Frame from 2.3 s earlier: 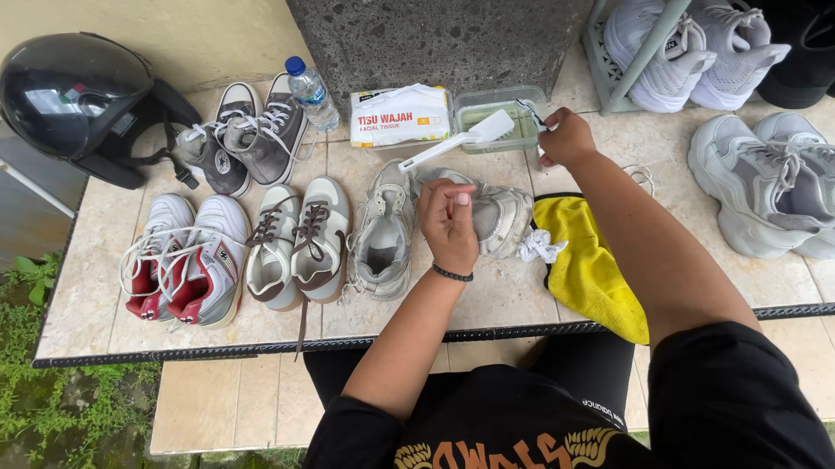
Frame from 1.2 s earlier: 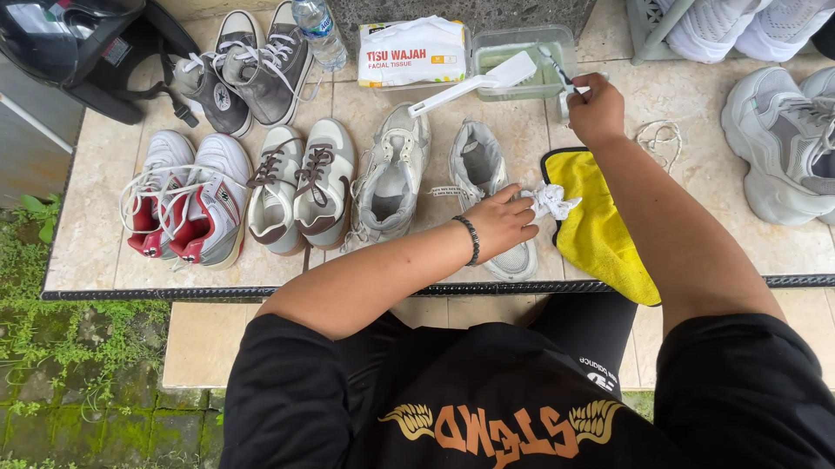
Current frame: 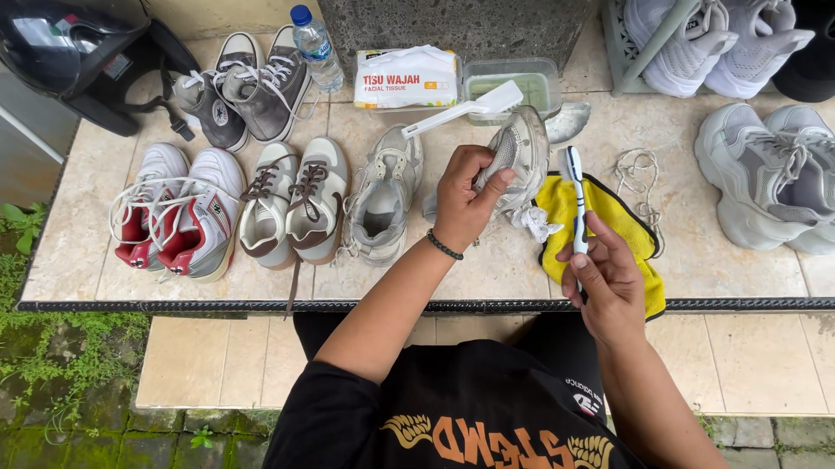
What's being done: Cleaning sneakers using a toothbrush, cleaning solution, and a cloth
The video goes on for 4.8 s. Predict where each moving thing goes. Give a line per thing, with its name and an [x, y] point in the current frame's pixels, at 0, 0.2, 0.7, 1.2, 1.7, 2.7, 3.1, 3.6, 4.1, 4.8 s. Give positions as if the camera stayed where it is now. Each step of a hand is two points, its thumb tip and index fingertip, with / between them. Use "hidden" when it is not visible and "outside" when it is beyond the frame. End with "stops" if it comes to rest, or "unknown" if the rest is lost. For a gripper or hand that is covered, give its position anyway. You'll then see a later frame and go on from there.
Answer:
dirty grey-white sneaker: [514, 162] [512, 162] [512, 159] [515, 165] [517, 162] [521, 155] [517, 158] [503, 156] [492, 156] [507, 167]
white and dark blue toothbrush: [578, 219] [564, 221] [563, 197] [552, 180] [555, 180] [544, 198] [552, 180] [536, 204] [534, 207] [546, 180]
left hand: [509, 168]/[495, 170] [512, 169]/[496, 155] [509, 163]/[498, 160] [517, 168]/[505, 169] [519, 163]/[505, 166] [520, 158]/[506, 160] [517, 161]/[503, 163] [492, 155]/[482, 142] [484, 155]/[471, 135] [499, 169]/[492, 151]
right hand: [578, 257]/[591, 217] [562, 258]/[574, 220] [561, 237]/[572, 199] [548, 218]/[561, 183] [553, 218]/[566, 180] [542, 231]/[554, 198] [549, 214]/[563, 179] [543, 230]/[547, 202] [541, 236]/[544, 207] [554, 208]/[556, 179]

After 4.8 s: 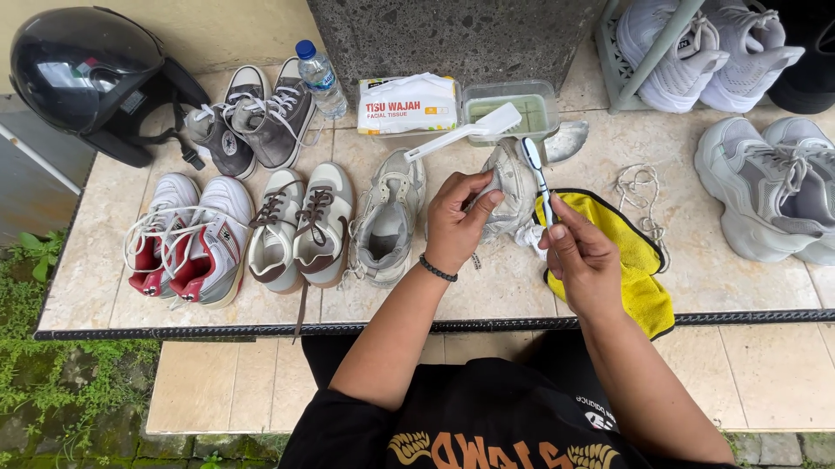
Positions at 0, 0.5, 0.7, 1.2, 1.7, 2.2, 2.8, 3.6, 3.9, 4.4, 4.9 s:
white and dark blue toothbrush: [545, 201] [548, 216] [546, 220] [546, 205] [543, 202] [550, 210] [543, 233] [545, 227] [551, 209] [545, 213] [540, 206]
left hand: [499, 191]/[491, 174] [494, 188]/[488, 173] [488, 187]/[482, 173] [498, 188]/[492, 176] [497, 186]/[487, 176] [502, 185]/[494, 176] [501, 184]/[493, 176] [498, 185]/[490, 177] [513, 197]/[503, 189] [502, 187]/[492, 182] [504, 195]/[495, 187]
right hand: [555, 227]/[556, 199] [559, 246]/[559, 216] [557, 248]/[558, 219] [552, 234]/[555, 204] [551, 228]/[554, 199] [558, 238]/[562, 209] [551, 257]/[556, 230] [555, 258]/[557, 232] [556, 237]/[561, 209] [553, 241]/[557, 214] [545, 234]/[549, 206]

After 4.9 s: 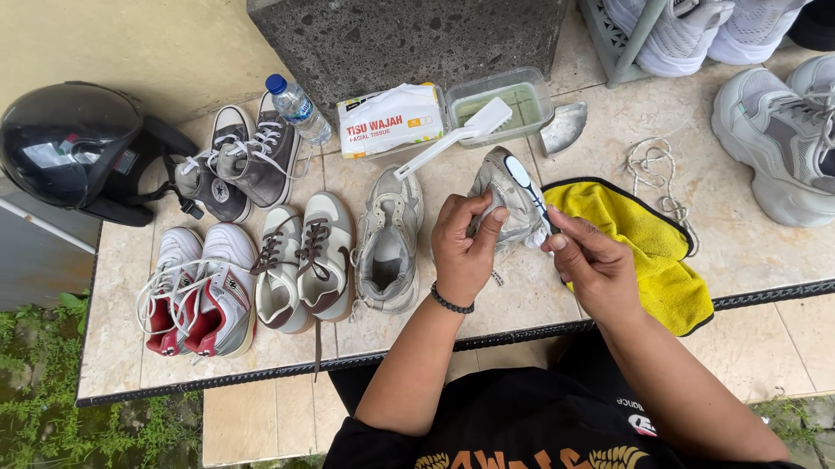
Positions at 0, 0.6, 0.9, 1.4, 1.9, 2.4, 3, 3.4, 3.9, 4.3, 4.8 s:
dirty grey-white sneaker: [502, 198] [486, 192] [501, 201] [511, 200] [497, 198] [488, 197] [485, 200] [475, 198] [475, 199] [474, 197] [478, 192]
white and dark blue toothbrush: [543, 211] [540, 237] [541, 208] [534, 211] [542, 205] [533, 212] [525, 221] [526, 234] [525, 235] [525, 244] [529, 242]
left hand: [502, 207]/[491, 200] [475, 196]/[463, 191] [498, 207]/[485, 200] [509, 208]/[499, 200] [489, 203]/[478, 198] [475, 200]/[463, 195] [471, 201]/[459, 196] [459, 197]/[450, 194] [458, 197]/[449, 195] [458, 195]/[450, 193] [463, 191]/[454, 188]
right hand: [553, 239]/[553, 210] [553, 265]/[551, 238] [553, 236]/[551, 207] [549, 240]/[546, 211] [559, 235]/[557, 207] [544, 236]/[541, 208] [529, 242]/[528, 209] [533, 257]/[531, 226] [532, 258]/[529, 228] [532, 266]/[528, 235] [535, 265]/[535, 234]

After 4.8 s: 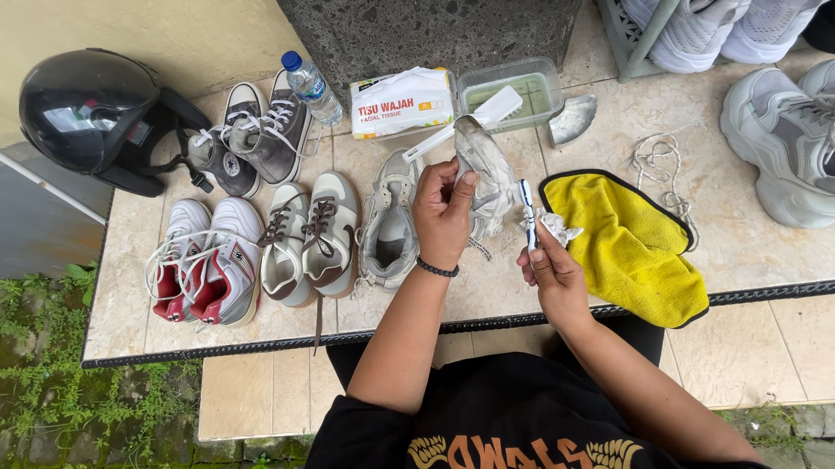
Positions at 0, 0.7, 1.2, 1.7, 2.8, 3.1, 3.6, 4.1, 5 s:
dirty grey-white sneaker: [484, 175] [493, 175] [501, 176] [506, 180] [499, 218] [502, 224] [502, 220] [496, 221] [495, 220]
white and dark blue toothbrush: [531, 229] [529, 198] [536, 193] [550, 188] [585, 193] [601, 187] [564, 216] [583, 191] [581, 188]
left hand: [470, 172]/[461, 169] [483, 173]/[471, 168] [490, 178]/[479, 173] [496, 180]/[487, 173] [483, 198]/[490, 211] [488, 202]/[493, 216] [487, 196]/[489, 211] [480, 199]/[482, 212] [478, 201]/[480, 213]
right hand: [536, 252]/[537, 222] [533, 221]/[534, 190] [541, 216]/[541, 184] [561, 212]/[556, 180] [576, 193]/[582, 196] [587, 194]/[602, 193] [550, 226]/[570, 218] [569, 199]/[591, 195] [564, 197]/[590, 191]

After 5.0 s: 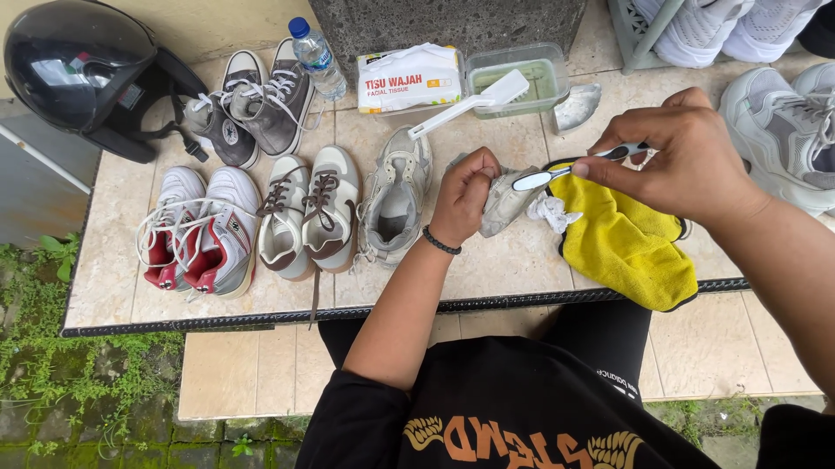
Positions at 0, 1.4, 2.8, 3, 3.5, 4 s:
dirty grey-white sneaker: [502, 194] [503, 194] [516, 190] [520, 190] [522, 191] [509, 190]
white and dark blue toothbrush: [591, 163] [600, 158] [604, 166] [599, 170] [589, 193] [604, 158]
left hand: [487, 174]/[488, 187] [488, 171]/[491, 185] [500, 170]/[501, 181] [502, 170]/[501, 183] [508, 172]/[507, 187] [494, 167]/[493, 180]
right hand: [573, 171]/[599, 166] [582, 165]/[605, 162] [587, 172]/[619, 161] [581, 179]/[612, 173] [562, 208]/[584, 191] [586, 167]/[606, 162]

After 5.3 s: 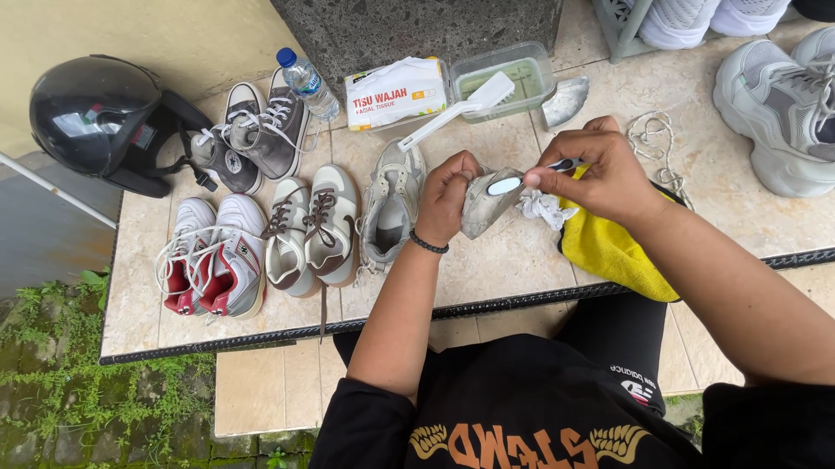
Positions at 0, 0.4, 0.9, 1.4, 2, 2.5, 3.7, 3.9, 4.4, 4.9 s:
white and dark blue toothbrush: [548, 171] [564, 163] [543, 184] [563, 166] [544, 180] [559, 172] [548, 190] [563, 173] [551, 189] [546, 196]
left hand: [472, 173]/[475, 188] [458, 172]/[462, 187] [473, 179]/[474, 193] [463, 177]/[466, 191] [471, 180]/[473, 196] [464, 182]/[466, 198] [478, 186]/[475, 202] [465, 185]/[465, 201] [477, 184]/[475, 199] [487, 184]/[485, 198]
right hand: [524, 180]/[539, 181] [540, 172]/[559, 164] [520, 197]/[542, 184] [541, 175]/[559, 167] [519, 195]/[539, 181] [535, 184]/[554, 174] [525, 206]/[543, 189] [541, 184]/[557, 179] [529, 205]/[546, 190] [525, 213]/[551, 194]

